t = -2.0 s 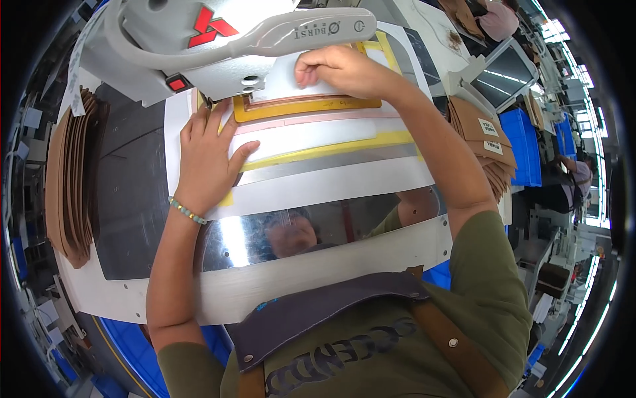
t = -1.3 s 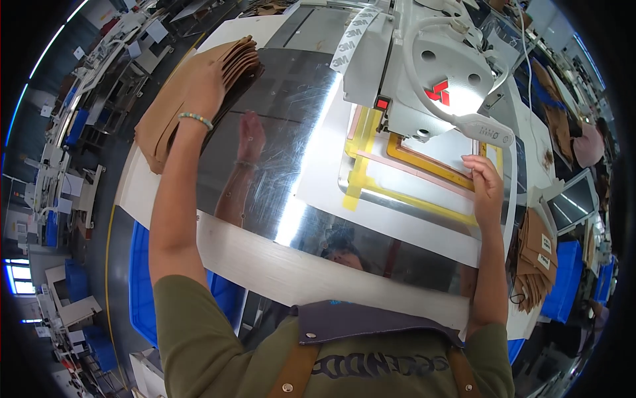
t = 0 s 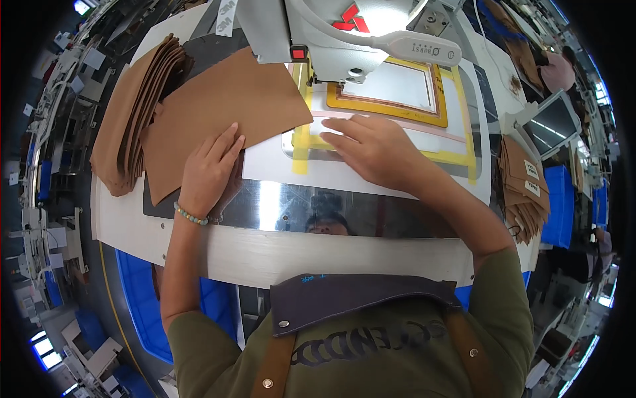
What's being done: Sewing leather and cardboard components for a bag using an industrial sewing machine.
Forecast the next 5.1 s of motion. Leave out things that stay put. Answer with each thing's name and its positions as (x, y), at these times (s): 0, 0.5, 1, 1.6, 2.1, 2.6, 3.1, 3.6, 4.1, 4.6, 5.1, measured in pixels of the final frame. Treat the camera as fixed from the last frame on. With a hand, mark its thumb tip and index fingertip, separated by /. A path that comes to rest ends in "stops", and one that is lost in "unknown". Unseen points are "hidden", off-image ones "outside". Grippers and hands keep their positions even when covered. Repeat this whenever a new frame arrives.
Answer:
large brown fabric panel: (224, 114) (228, 116) (291, 97) (219, 113) (228, 111) (236, 106) (299, 99) (241, 100) (312, 93) (392, 89) (393, 91)
left hand: (230, 155)/(236, 136) (163, 193)/(162, 180) (198, 134)/(208, 118) (140, 171)/(140, 161) (149, 165)/(147, 159) (149, 167)/(150, 159) (195, 121)/(201, 112) (147, 147)/(148, 140) (203, 125)/(209, 118) (287, 112)/(296, 106) (284, 126)/(292, 98)
right hand: (346, 151)/(330, 136) (300, 138)/(299, 137) (373, 131)/(371, 126) (374, 81)/(360, 78) (357, 101)/(360, 97) (310, 137)/(308, 135) (386, 139)/(386, 136) (310, 130)/(313, 130) (403, 136)/(406, 139) (462, 141)/(461, 134) (454, 154)/(457, 132)

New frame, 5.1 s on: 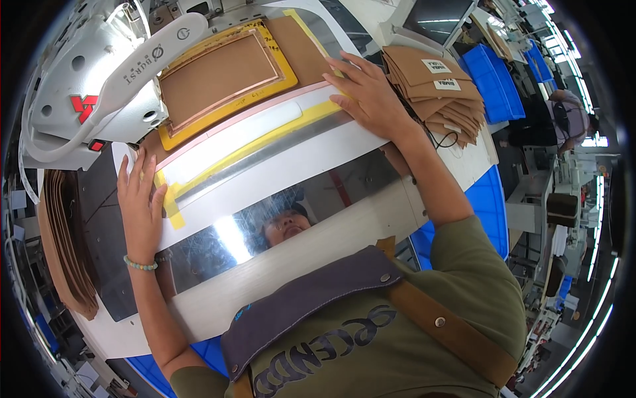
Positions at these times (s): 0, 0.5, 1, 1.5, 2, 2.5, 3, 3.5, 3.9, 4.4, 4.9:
small brown pocket piece with white label: (425, 67) (425, 67) (425, 67) (425, 67) (425, 67) (425, 67) (425, 67) (419, 69) (415, 62) (344, 23) (210, 85)
left hand: (158, 184)/(151, 155) (154, 185)/(142, 158) (166, 187)/(151, 159) (165, 188)/(153, 161) (236, 198)/(253, 180) (368, 244)/(381, 239) (237, 177)/(255, 174) (206, 276)/(218, 247) (225, 247)/(237, 227) (146, 187)/(154, 173) (155, 142)/(156, 129)
right hand: (332, 101)/(326, 76) (337, 100)/(326, 72) (338, 101)/(327, 77) (337, 103)/(327, 78) (288, 292)/(264, 288) (253, 376)/(237, 376) (415, 74)/(404, 60) (423, 64)/(424, 58) (424, 54)/(429, 50) (357, 15)/(357, 16) (213, 74)/(212, 79)

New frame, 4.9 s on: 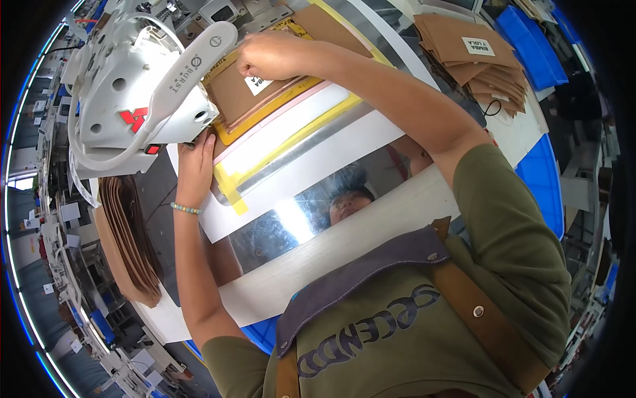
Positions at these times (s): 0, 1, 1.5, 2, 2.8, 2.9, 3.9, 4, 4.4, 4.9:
small brown pocket piece with white label: (253, 80) (255, 84) (261, 75) (253, 84) (332, 170) (326, 170) (321, 183) (322, 186) stops
left hand: (209, 139)/(208, 127) (213, 124)/(219, 102) (213, 121)/(215, 105) (204, 128)/(205, 114) (264, 158)/(254, 131) (268, 157)/(260, 137) (266, 158)/(263, 152) (268, 158)/(263, 154) stops
right hand: (254, 69)/(254, 74) (249, 78)/(243, 79) (244, 115)/(228, 130) (251, 91)/(246, 84) (303, 159)/(296, 168) (303, 156)/(297, 165) (278, 151)/(270, 149) (278, 156)/(271, 153) (285, 160)/(281, 158) (287, 166)/(285, 164)

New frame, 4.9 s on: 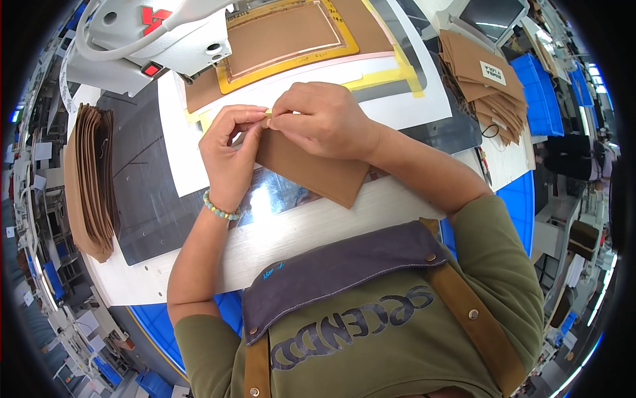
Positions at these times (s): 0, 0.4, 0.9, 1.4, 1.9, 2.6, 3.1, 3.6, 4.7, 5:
small brown pocket piece with white label: (311, 161) (310, 162) (314, 166) (318, 173) (318, 172) (318, 170) (317, 104) (288, 37) (269, 43) (268, 44)
left hand: (260, 122)/(261, 115) (260, 122)/(261, 115) (261, 116)/(258, 109) (263, 121)/(265, 111) (262, 122)/(263, 114) (269, 124)/(260, 100) (219, 109)/(220, 94) (183, 123)/(186, 117) (212, 74)/(217, 53) (219, 70)/(226, 50)
right hand: (282, 128)/(281, 125) (281, 129)/(282, 125) (273, 114)/(270, 112) (279, 120)/(277, 115) (279, 120)/(276, 119) (271, 112)/(272, 115) (345, 90)/(338, 79) (306, 39)/(296, 32) (278, 33)/(261, 40) (276, 36)/(262, 41)

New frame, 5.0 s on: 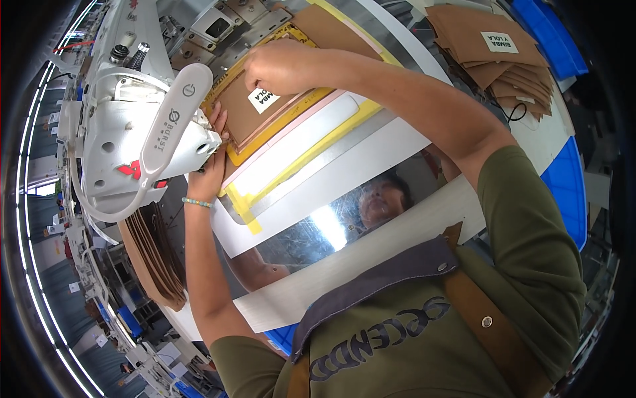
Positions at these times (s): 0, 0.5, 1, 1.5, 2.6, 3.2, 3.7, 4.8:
large brown fabric panel: (276, 92) (276, 92) (276, 92) (276, 92) (276, 92) (276, 92) (288, 109) (295, 131)
small brown pocket piece with white label: (262, 92) (261, 94) (266, 89) (265, 89) (267, 84) (270, 86) (282, 107) (295, 128)
sewing template with yellow frame: (295, 127) (295, 127) (295, 127) (295, 127) (295, 127) (295, 127) (310, 156) (328, 179)
left hand: (228, 134)/(227, 112) (219, 130)/(221, 111) (218, 126)/(218, 111) (212, 133)/(215, 115) (207, 120)/(212, 102) (216, 132)/(220, 110) (206, 156)/(205, 148) (266, 178)/(268, 152)
right hand: (266, 82)/(256, 90) (260, 91)/(259, 95) (258, 132)/(244, 143) (259, 129)/(243, 144) (258, 126)/(242, 136) (258, 129)/(245, 137) (261, 120)/(253, 123) (351, 96)/(328, 86)

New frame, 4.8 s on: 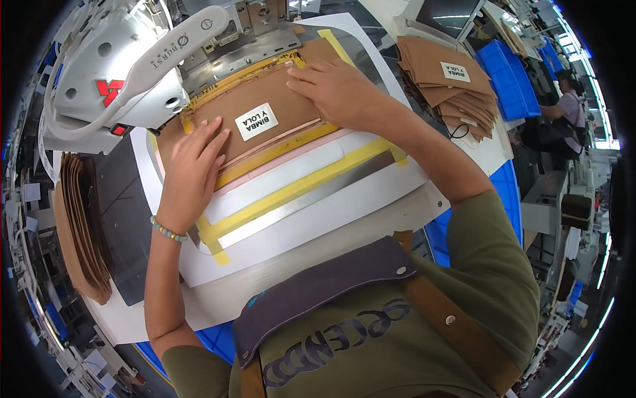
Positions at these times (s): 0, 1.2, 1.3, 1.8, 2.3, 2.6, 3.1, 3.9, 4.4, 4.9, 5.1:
large brown fabric panel: (258, 114) (252, 118) (250, 118) (243, 126) (218, 139) (203, 150) (196, 152) (196, 151) (191, 138) (185, 120) (183, 113)
small brown pocket piece with white label: (256, 114) (252, 118) (249, 118) (241, 125) (215, 138) (202, 147) (194, 148) (194, 147) (190, 135) (180, 119) (180, 112)
sewing template with yellow frame: (280, 164) (273, 167) (271, 167) (265, 170) (241, 181) (230, 189) (224, 193) (220, 189) (214, 175) (205, 151) (202, 139)
left hand: (217, 159)/(225, 132) (235, 145)/(227, 119) (239, 142)/(233, 116) (257, 135)/(256, 111) (242, 137)/(241, 115) (228, 138)/(229, 115) (201, 171)/(206, 147) (232, 188)/(233, 149) (226, 172)/(229, 136) (217, 145)/(220, 116) (214, 138)/(214, 110)
right hand: (313, 96)/(295, 84) (307, 90)/(286, 82) (305, 90)/(286, 83) (294, 99)/(278, 92) (266, 111)/(252, 104) (262, 124)/(246, 115) (257, 121)/(238, 121) (256, 137)/(227, 132) (249, 135)/(225, 132) (279, 107)/(254, 103) (285, 100)/(264, 92)

